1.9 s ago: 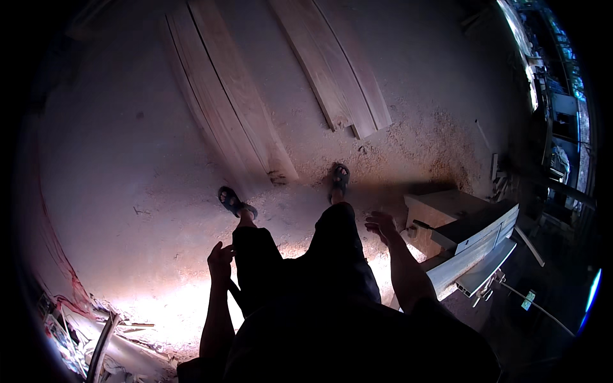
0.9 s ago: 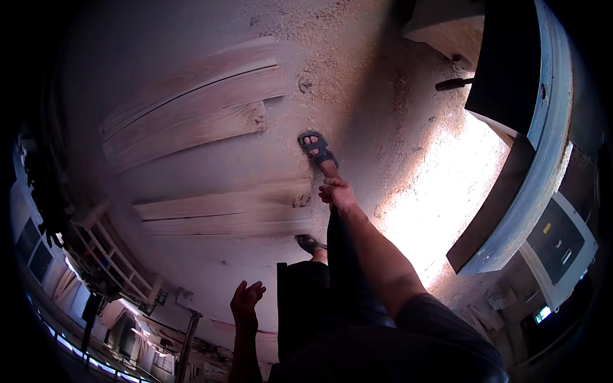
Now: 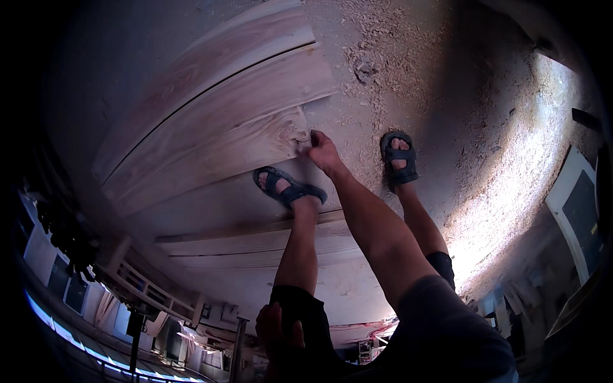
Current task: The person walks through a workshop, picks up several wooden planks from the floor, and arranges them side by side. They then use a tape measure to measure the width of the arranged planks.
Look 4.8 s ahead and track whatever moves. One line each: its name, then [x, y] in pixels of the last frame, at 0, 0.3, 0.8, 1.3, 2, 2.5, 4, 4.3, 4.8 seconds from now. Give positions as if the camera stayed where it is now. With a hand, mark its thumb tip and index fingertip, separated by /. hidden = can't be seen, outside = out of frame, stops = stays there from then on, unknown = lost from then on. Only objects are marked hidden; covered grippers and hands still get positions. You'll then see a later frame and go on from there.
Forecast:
wide wooden plank with knotted end: [206, 163] [212, 165] [222, 160] [187, 171] stops
wide wooden plank with dark-stained end: [244, 239] [244, 239] [244, 239] [244, 239] [244, 239] [244, 239] [254, 298] [256, 327] [264, 315]
left hand: [297, 324]/[278, 307] [289, 321]/[273, 308] [297, 323]/[278, 309] [323, 322]/[308, 314] [343, 365]/[334, 357] [321, 324]/[322, 315] [288, 318]/[292, 313] [328, 332]/[328, 322] [292, 318]/[296, 304]
right hand: [300, 149]/[305, 135] [303, 146]/[305, 135] [341, 129]/[339, 116] [363, 179]/[368, 178] [404, 228]/[407, 229] [393, 205]/[396, 199] [399, 336]/[393, 330] [460, 358]/[459, 342] [488, 311]/[494, 296]

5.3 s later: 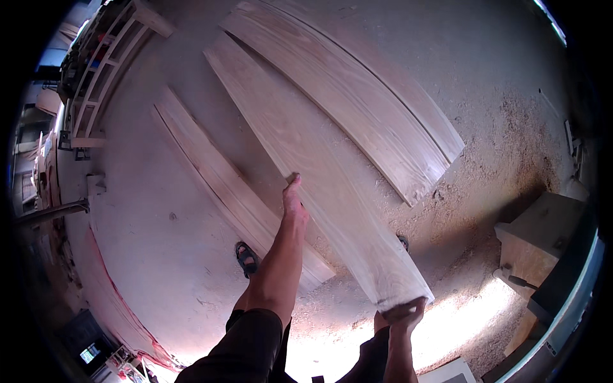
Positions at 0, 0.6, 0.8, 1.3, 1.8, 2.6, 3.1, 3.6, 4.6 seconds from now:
wide wooden plank with dark-stained end: [311, 168] [332, 142] [326, 149] [311, 128] stops
medium-width pale wooden plank: [225, 187] [225, 187] [225, 187] [225, 187] [242, 186] [255, 206] [282, 169] [283, 199] [237, 210]
left hand: [301, 174]/[309, 174] [278, 264]/[268, 257] [270, 271]/[263, 262] [262, 269]/[262, 265] [252, 274]/[254, 267] [258, 224]/[274, 220] [295, 209]/[302, 207] [304, 254]/[317, 251] [282, 272]/[309, 265]
right hand: [428, 302]/[414, 296] [414, 220]/[404, 222] [408, 220]/[404, 223] [341, 275]/[338, 279] [363, 277]/[353, 275] [376, 319]/[380, 311] [388, 294]/[383, 286] [381, 308]/[377, 299] [344, 345]/[358, 326]

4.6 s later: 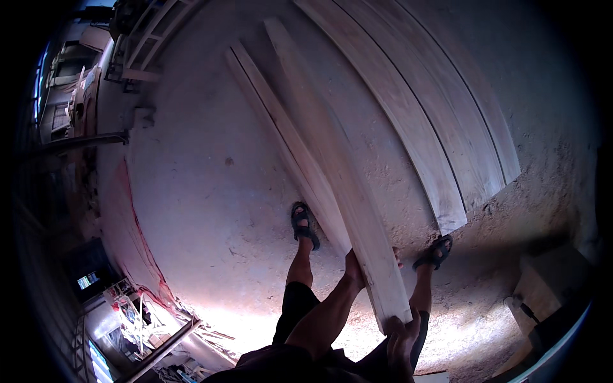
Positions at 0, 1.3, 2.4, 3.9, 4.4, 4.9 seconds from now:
medium-width pale wooden plank: [343, 172] [364, 196] [371, 169] [360, 111] stops
narrow wooden plank with dark knot: [292, 144] [292, 144] [292, 144] [309, 166] [285, 179] [272, 185]
left hand: [364, 241]/[389, 240] [366, 234]/[381, 232] [385, 230]/[391, 229] [321, 241]/[322, 233] [315, 232]/[324, 230] [306, 226]/[326, 230]
right hand: [396, 322]/[410, 307] [422, 296]/[417, 287] [429, 279]/[421, 277] [378, 258]/[373, 256] [358, 293]/[371, 287] [343, 307]/[358, 298]

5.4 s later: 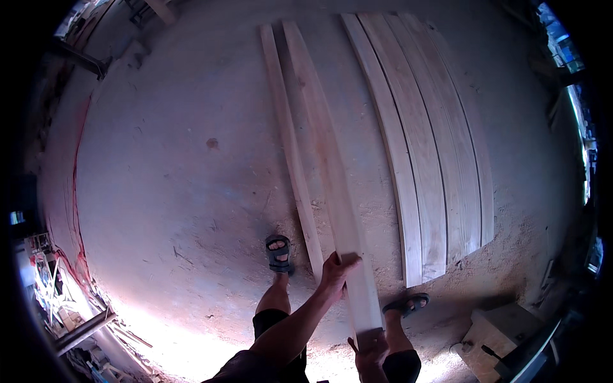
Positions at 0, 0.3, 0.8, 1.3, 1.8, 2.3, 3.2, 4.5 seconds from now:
narrow wooden plank with dark knot: [333, 177] [335, 176] [380, 168] [370, 173] [368, 175] [368, 174] [371, 193] [367, 179]
thin narrow wooden strip: [291, 158] [291, 158] [291, 158] [291, 158] [291, 158] [291, 158] [291, 158] [320, 184]
left hand: [360, 260]/[353, 254] [357, 257]/[345, 257] [389, 265]/[377, 256] [375, 267]/[360, 256] [373, 257]/[364, 249] [363, 252]/[356, 244] [352, 257]/[350, 251] [335, 239]/[334, 236]
right hand: [386, 330]/[377, 325] [381, 318]/[370, 313] [398, 314]/[394, 311] [394, 288]/[388, 286] [401, 281]/[398, 281] [389, 311]/[383, 307] [392, 288]/[393, 288] [361, 321]/[359, 320]

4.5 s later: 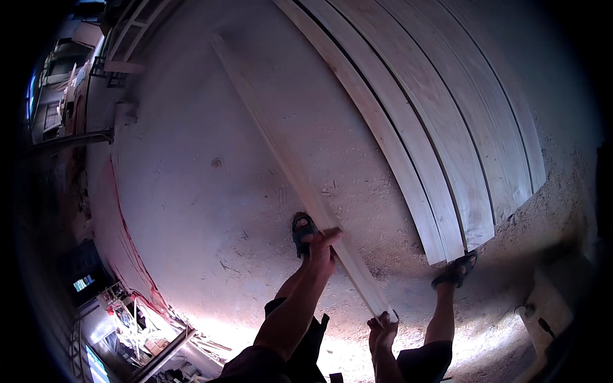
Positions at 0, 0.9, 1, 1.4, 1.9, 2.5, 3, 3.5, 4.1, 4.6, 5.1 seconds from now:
wide wooden plank with dark-stained end: [426, 105] [426, 105] [426, 105] [421, 132] [410, 121] [404, 73] [323, 127] [308, 173] [326, 138] [342, 115] [333, 115]
thin narrow wooden strip: [299, 182] [350, 170] [341, 165] [361, 167] [374, 122] stops
left hand: [339, 234]/[339, 229] [355, 205]/[349, 203] [356, 200]/[353, 198] [362, 202]/[360, 201] [335, 270]/[324, 261] [363, 25]/[373, 43] [301, 135]/[313, 138] [298, 173]/[306, 173] [312, 123]/[316, 121] [317, 105]/[322, 105] [305, 97]/[311, 95]
right hand: [389, 313]/[389, 311] [385, 274]/[375, 281] [402, 278]/[399, 283] [486, 242]/[480, 239] [496, 273]/[485, 269] [510, 377]/[475, 372] outside [417, 329]/[405, 326] [425, 270]/[423, 270] [430, 265]/[433, 274] [370, 203]/[360, 204]

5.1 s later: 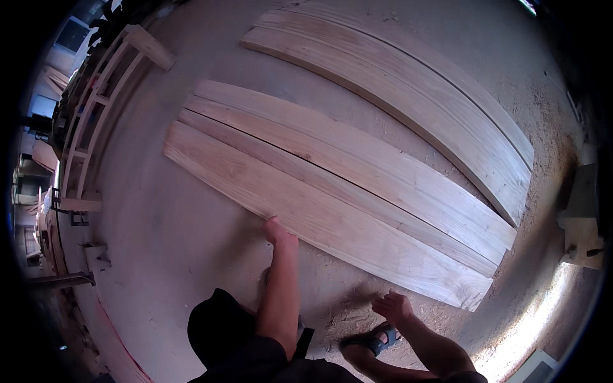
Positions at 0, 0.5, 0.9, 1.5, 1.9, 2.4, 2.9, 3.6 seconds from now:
wide wooden plank with dark-stained end: [306, 213] [307, 203] [317, 169] [334, 199] [326, 140] stops
left hand: [274, 214]/[279, 208] [275, 208]/[281, 202] [287, 183]/[288, 179] [291, 180]/[293, 180] [313, 203]/[301, 193] [122, 345]/[125, 349] [115, 358]/[118, 347] [110, 381]/[118, 377]
right hand: [393, 290]/[382, 295] [376, 262]/[375, 255] [385, 236]/[376, 231] [365, 231]/[356, 234] [385, 274]/[386, 267] outside outside [92, 31]/[105, 29]

